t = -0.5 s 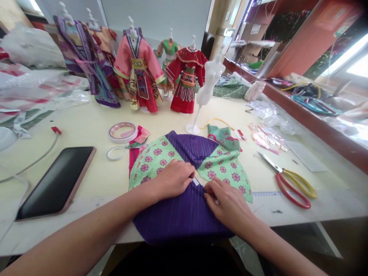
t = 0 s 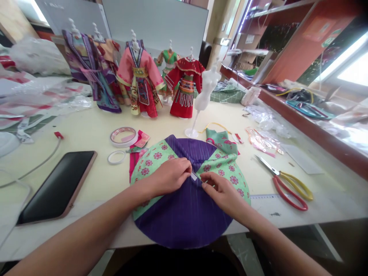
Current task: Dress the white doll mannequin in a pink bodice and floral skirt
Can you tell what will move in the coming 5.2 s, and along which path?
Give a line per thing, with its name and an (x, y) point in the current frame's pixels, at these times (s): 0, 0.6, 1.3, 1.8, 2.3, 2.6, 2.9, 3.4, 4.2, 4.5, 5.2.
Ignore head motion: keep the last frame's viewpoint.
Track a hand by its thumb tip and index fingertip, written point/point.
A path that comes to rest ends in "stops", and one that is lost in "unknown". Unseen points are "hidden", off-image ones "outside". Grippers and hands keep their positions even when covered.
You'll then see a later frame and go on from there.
purple and green floral skirt: (189, 193) (189, 180) (206, 159) (208, 156) (211, 158) (210, 159) (210, 158) (208, 157) (208, 156) stops
left hand: (190, 173)/(189, 176) (189, 159)/(191, 157) (204, 171)/(202, 151) (201, 173)/(201, 166) (203, 165)/(205, 156) (196, 159)/(194, 147) (196, 162)/(196, 151) (192, 156)/(191, 154) (198, 164)/(198, 164) stops
right hand: (203, 184)/(199, 179) (199, 162)/(200, 167) (215, 161)/(212, 159) (220, 153)/(224, 154) (203, 161)/(205, 161) (198, 163)/(199, 163) (200, 163)/(201, 164) (201, 162)/(201, 164) (205, 161)/(207, 170) (203, 160)/(206, 169) (199, 162)/(201, 171)

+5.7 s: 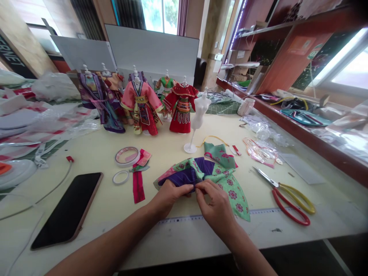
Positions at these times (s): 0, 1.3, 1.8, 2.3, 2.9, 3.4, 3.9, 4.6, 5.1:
purple and green floral skirt: (204, 173) (203, 174) (204, 174) (204, 174) (205, 177) (206, 178) (203, 171) (205, 196) (213, 220)
left hand: (195, 185)/(195, 185) (195, 187)/(193, 187) (195, 188)/(196, 193) (196, 187)/(195, 186) (190, 180)/(190, 180) (189, 178)/(190, 182) (191, 180)/(192, 186) (231, 218)/(237, 238) (207, 212)/(204, 187)
right hand: (198, 189)/(193, 192) (199, 189)/(198, 196) (198, 189)/(199, 196) (202, 189)/(203, 197) (214, 233)/(218, 245) (206, 223)/(207, 226) (218, 178)/(215, 181) (220, 168)/(217, 164) (211, 185)/(210, 178)

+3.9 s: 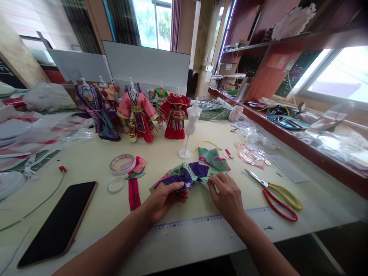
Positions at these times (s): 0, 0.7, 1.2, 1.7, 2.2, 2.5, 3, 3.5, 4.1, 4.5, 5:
purple and green floral skirt: (197, 175) (198, 197) (206, 217) (192, 209) (188, 196) (186, 188) (171, 195) (167, 198) (188, 168) (194, 150) (202, 148)
left hand: (186, 183)/(186, 189) (222, 215)/(229, 235) (200, 210)/(197, 188) (194, 184)/(189, 187) (184, 176)/(178, 174) (180, 161)/(171, 162) (180, 164)/(169, 165) (174, 167)/(163, 167) (182, 151)/(174, 149) (187, 132)/(183, 131) (188, 132)/(183, 131)
right hand: (212, 180)/(209, 184) (211, 170)/(209, 167) (203, 185)/(202, 179) (213, 191)/(208, 178) (215, 173)/(214, 175) (215, 172)/(212, 171) (195, 190)/(193, 176) (187, 195)/(187, 190) (212, 145)/(210, 146) (217, 133)/(217, 135) (224, 121)/(226, 122)

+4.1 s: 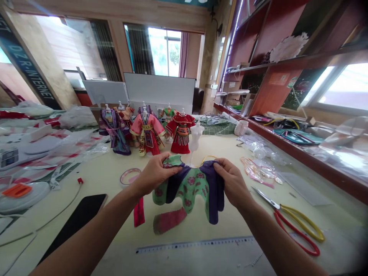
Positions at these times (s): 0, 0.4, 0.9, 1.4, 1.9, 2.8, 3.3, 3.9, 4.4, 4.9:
purple and green floral skirt: (190, 186) (196, 167) (202, 165) (197, 184) (197, 156) (197, 149) (195, 146) (195, 151) (188, 159) (181, 167)
left hand: (184, 169)/(177, 167) (189, 151)/(186, 150) (189, 151)/(186, 150) (182, 149)/(181, 150) (186, 141)/(185, 141) (189, 131)/(186, 132) (190, 129)/(187, 130) (187, 134)/(185, 134) (188, 142)/(189, 139) (188, 149)/(186, 151)
right hand: (213, 163)/(211, 163) (218, 151)/(218, 153) (223, 141)/(225, 141) (220, 146)/(221, 145) (208, 139)/(210, 140) (206, 131)/(206, 134) (207, 130)/(207, 133) (207, 137)/(208, 138) (196, 143)/(197, 144) (190, 146)/(190, 144)

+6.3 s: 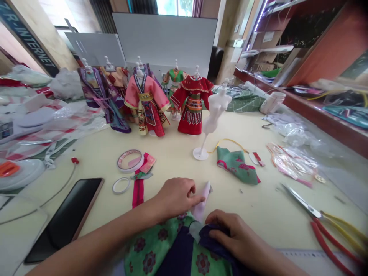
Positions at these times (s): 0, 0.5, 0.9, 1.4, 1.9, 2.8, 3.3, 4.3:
purple and green floral skirt: (184, 249) (187, 237) (190, 231) stops
pink bodice band with magenta edge: (147, 163) (147, 163) (147, 163) (147, 163) (147, 163) (149, 161) (161, 158) (120, 140)
pink fabric piece with gray-green end: (202, 201) (194, 178) (189, 172) (195, 191) (203, 179) (202, 178) (204, 177) (146, 181)
left hand: (203, 198)/(195, 198) (195, 169)/(197, 174) (188, 165)/(193, 167) (198, 179)/(200, 188) (155, 158)/(154, 160) (151, 162)/(150, 165) (159, 149)/(159, 152) (119, 140)/(122, 132)
right hand: (213, 233)/(206, 231) (211, 209)/(208, 205) (216, 192)/(216, 190) (201, 177)/(203, 178) (205, 170)/(207, 178) (206, 170)/(208, 177) (208, 168)/(209, 176) (155, 168)/(155, 166)

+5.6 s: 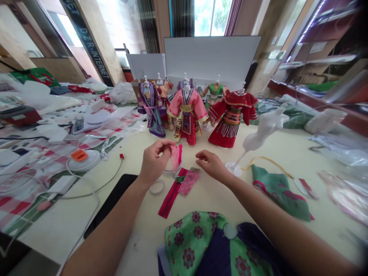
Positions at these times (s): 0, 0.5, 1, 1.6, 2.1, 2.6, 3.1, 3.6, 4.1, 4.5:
pink bodice band with magenta edge: (176, 156) (202, 178) (230, 190) (242, 200) (243, 198) (244, 191) (254, 185) (281, 145) (288, 126) (281, 125)
left hand: (170, 148)/(175, 145) (196, 160)/(197, 146) (228, 198)/(225, 190) (222, 201)/(217, 206) (221, 204)/(219, 200) (221, 183)/(218, 190) (232, 173)/(228, 174) (253, 135)/(244, 138) (264, 119)/(251, 124) (259, 118)/(249, 122)
right hand: (197, 162)/(195, 158) (202, 179)/(197, 176) (230, 184)/(225, 169) (259, 182)/(255, 176) (267, 194)/(266, 185) (278, 189)/(274, 193) (287, 182)/(281, 182) (317, 143)/(310, 146) (319, 125)/(315, 128) (310, 123)/(307, 125)

